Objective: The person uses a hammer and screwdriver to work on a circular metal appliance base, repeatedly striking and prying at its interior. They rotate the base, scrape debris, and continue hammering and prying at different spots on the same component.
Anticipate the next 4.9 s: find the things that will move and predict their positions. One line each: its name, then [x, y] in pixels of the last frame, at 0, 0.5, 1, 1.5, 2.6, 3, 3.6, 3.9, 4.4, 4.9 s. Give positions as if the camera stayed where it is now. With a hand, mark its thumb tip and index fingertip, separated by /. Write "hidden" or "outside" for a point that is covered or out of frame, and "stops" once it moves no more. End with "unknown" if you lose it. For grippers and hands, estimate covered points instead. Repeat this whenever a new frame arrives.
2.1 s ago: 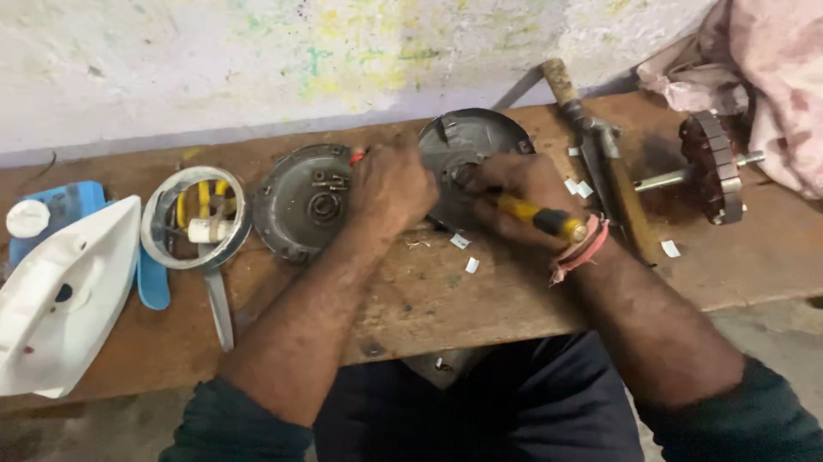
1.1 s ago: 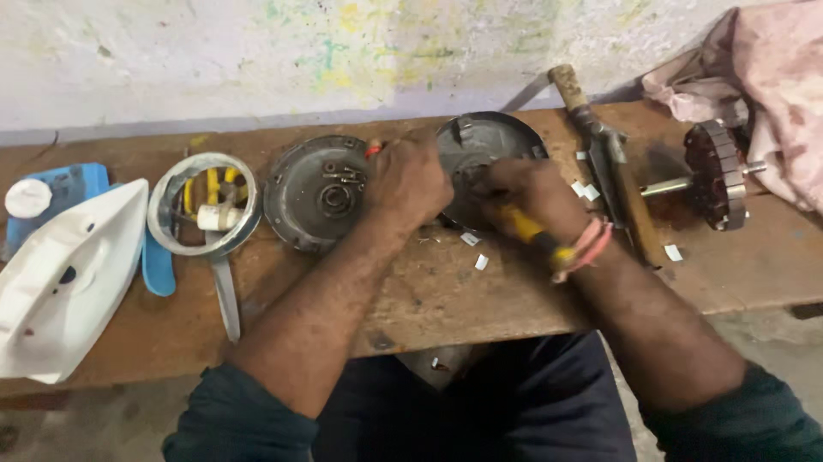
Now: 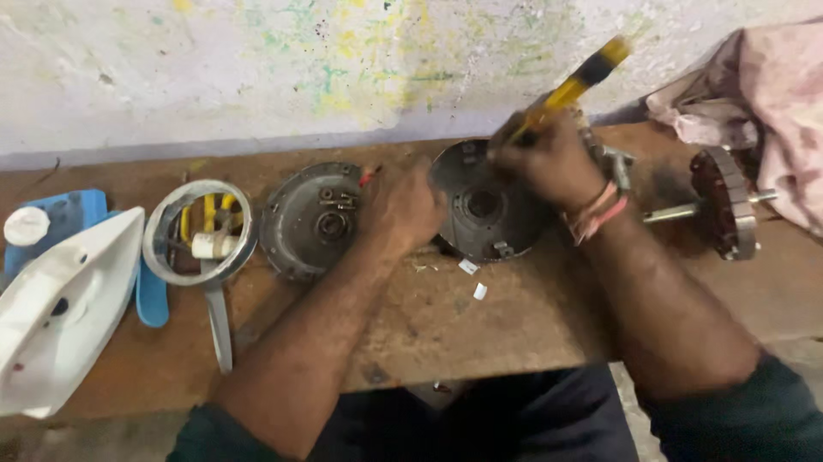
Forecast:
yellow and black screwdriver: [550, 105] [551, 129] [545, 139] [561, 124] [537, 157] [524, 161] [512, 177] [620, 104] [614, 243] [591, 268]
left hand: [438, 191]/[423, 170] [436, 200]/[423, 174] [434, 195]/[422, 162] [435, 192]/[429, 160] [433, 196]/[431, 157] [433, 196]/[428, 163] [435, 200]/[429, 175] [439, 194]/[437, 155] stops
right hand: [493, 156]/[494, 146] [498, 162]/[503, 148] [485, 165]/[491, 150] [500, 163]/[504, 154] [476, 175]/[484, 168] [477, 179]/[485, 165] [477, 186]/[482, 168] [542, 131]/[537, 127] [606, 238]/[605, 217] [585, 205]/[617, 202]

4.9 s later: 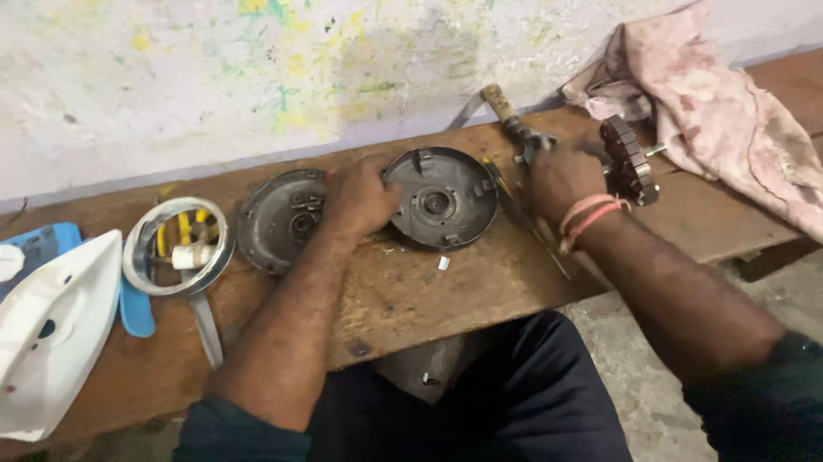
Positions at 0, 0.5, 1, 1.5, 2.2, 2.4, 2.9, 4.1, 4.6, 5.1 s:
wooden-handled chisel: [516, 130] [521, 119] [554, 96] [478, 113] [439, 150] [453, 106] [477, 112] [464, 108] [457, 127] [457, 119]
left hand: [395, 186]/[390, 159] [392, 185]/[391, 158] [393, 186]/[397, 152] [393, 188]/[393, 159] [394, 189]/[384, 177] [396, 187]/[397, 157] [392, 187]/[395, 153] [392, 188]/[401, 145] [394, 192]/[398, 156] [393, 188]/[397, 153]
right hand: [523, 181]/[549, 175] [534, 136]/[544, 151] [471, 143]/[482, 132] [454, 148]/[458, 138] [439, 167]/[442, 153] [444, 163]/[454, 144] [451, 162]/[457, 153] [445, 160]/[460, 144] [441, 160]/[449, 147] [442, 163]/[453, 146]

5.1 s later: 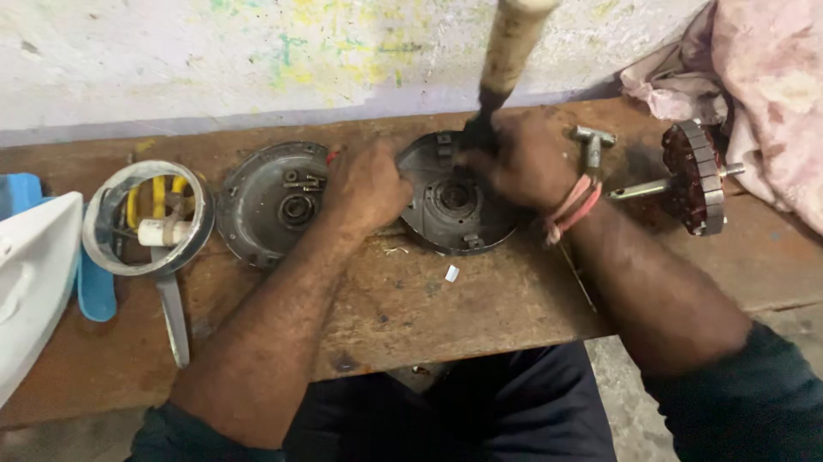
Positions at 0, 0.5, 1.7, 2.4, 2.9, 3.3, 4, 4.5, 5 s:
wooden-handled chisel: [490, 100] [491, 96] [495, 82] [669, 32] [389, 118] [345, 85] [358, 55] [376, 50] [384, 54]
left hand: [401, 177]/[412, 134] [400, 174]/[414, 129] [401, 180]/[405, 140] [410, 172]/[406, 136] [467, 168]/[470, 148] [406, 113]/[394, 123] [417, 94]/[401, 99] [419, 99]/[398, 103] [424, 141]/[411, 139]
right hand: [464, 154]/[481, 134] [461, 153]/[476, 135] [467, 145]/[485, 122] [553, 93]/[548, 96] [459, 198]/[467, 185] [497, 148]/[504, 133] [503, 154]/[497, 144] [498, 153]/[495, 143] [496, 155]/[496, 145]

